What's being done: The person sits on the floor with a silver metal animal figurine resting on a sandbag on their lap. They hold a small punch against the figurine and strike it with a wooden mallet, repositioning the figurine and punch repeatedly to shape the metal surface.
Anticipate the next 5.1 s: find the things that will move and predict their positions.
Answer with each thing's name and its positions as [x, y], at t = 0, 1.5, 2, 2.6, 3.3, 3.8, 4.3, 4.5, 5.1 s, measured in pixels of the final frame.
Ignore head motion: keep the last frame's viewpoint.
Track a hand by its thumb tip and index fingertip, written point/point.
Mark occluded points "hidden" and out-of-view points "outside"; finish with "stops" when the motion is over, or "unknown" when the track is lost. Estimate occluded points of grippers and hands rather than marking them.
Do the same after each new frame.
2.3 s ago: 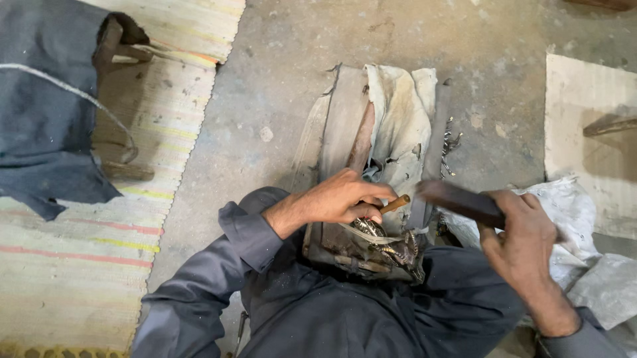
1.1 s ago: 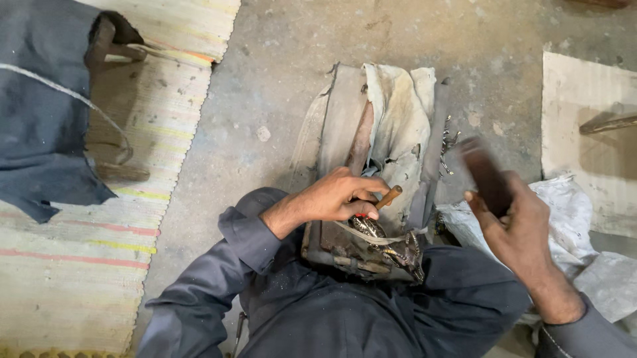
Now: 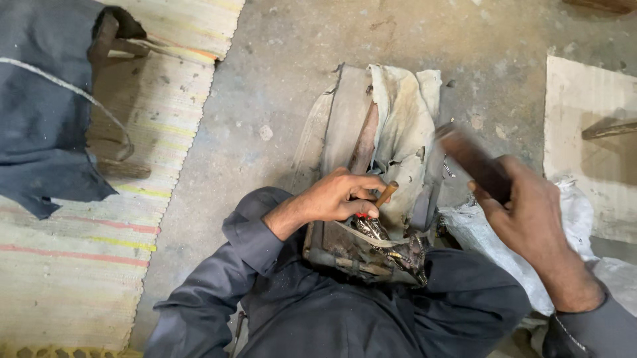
long dark wooden mallet: [493, 179] [485, 177] [492, 185] [491, 187] [423, 254] [412, 235] [409, 234] [426, 227] [458, 204]
small brown punch: [383, 197] [382, 194] [379, 194] [378, 196] [345, 201] [340, 214] [335, 219] [345, 200] [372, 212]
silver metal animal figurine: [388, 241] [388, 241] [388, 241] [388, 241] [372, 237] [372, 234] [372, 234] [374, 235] [384, 253]
left hand: [379, 216]/[386, 194] [375, 209]/[385, 192] [371, 209]/[383, 192] [368, 209]/[381, 194] [348, 216]/[351, 199] [343, 229]/[342, 207] [339, 234]/[338, 214] [350, 216]/[348, 196] [377, 224]/[372, 201]
right hand: [481, 198]/[479, 172] [482, 193]/[479, 168] [476, 192]/[477, 166] [474, 195]/[472, 169] [392, 276]/[394, 252] [388, 266]/[390, 226] [391, 263]/[393, 233] [409, 249]/[407, 235] [446, 214]/[448, 192]

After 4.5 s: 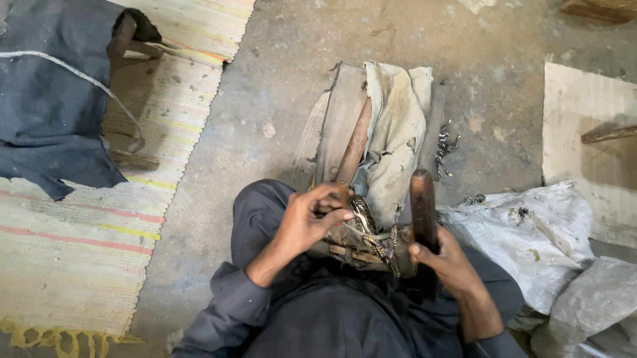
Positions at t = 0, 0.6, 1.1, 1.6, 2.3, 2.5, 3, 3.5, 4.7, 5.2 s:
long dark wooden mallet: [425, 227] [454, 201] [477, 180] [489, 186] [497, 176] [471, 167] [491, 174] [486, 170] [501, 166] [476, 160]
small brown punch: [343, 197] [369, 208] [369, 207] [371, 210] [366, 202] [367, 203] [368, 200] [371, 200] [371, 196] [373, 194]
silver metal animal figurine: [371, 231] [380, 242] stops
left hand: [349, 212]/[347, 193] [374, 220]/[370, 197] [375, 222]/[369, 198] [374, 222]/[371, 199] [371, 216]/[365, 192] [373, 214]/[366, 191] [374, 213]/[366, 191] [373, 214]/[370, 192] [375, 209]/[370, 184] [375, 209]/[373, 185]
right hand: [407, 248]/[406, 235] [442, 211]/[444, 190] [471, 195]/[459, 170] [470, 195]/[468, 173] [475, 183]/[457, 164] [465, 180]/[463, 157] [475, 182]/[457, 159] [478, 179]/[466, 157] [479, 174]/[465, 153] [471, 180]/[464, 157]

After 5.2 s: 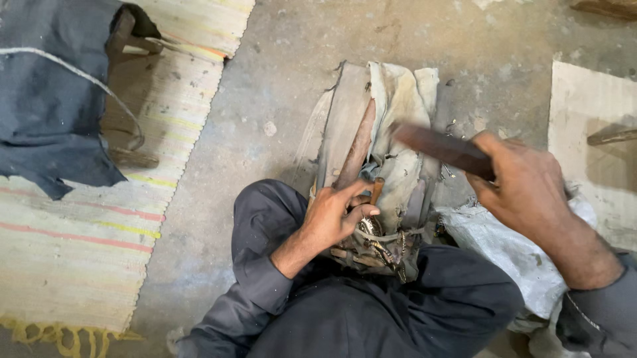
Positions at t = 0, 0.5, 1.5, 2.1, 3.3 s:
small brown punch: [374, 195] [373, 192] [372, 187] [374, 187] [370, 180]
left hand: [376, 210]/[375, 186] [376, 206]/[369, 181] [376, 202]/[368, 178] [375, 203]/[370, 179] [373, 198]/[367, 172]
right hand: [474, 183]/[468, 159] [469, 171]/[470, 150] [468, 177]/[457, 147] [469, 179]/[459, 156] [461, 166]/[450, 146]

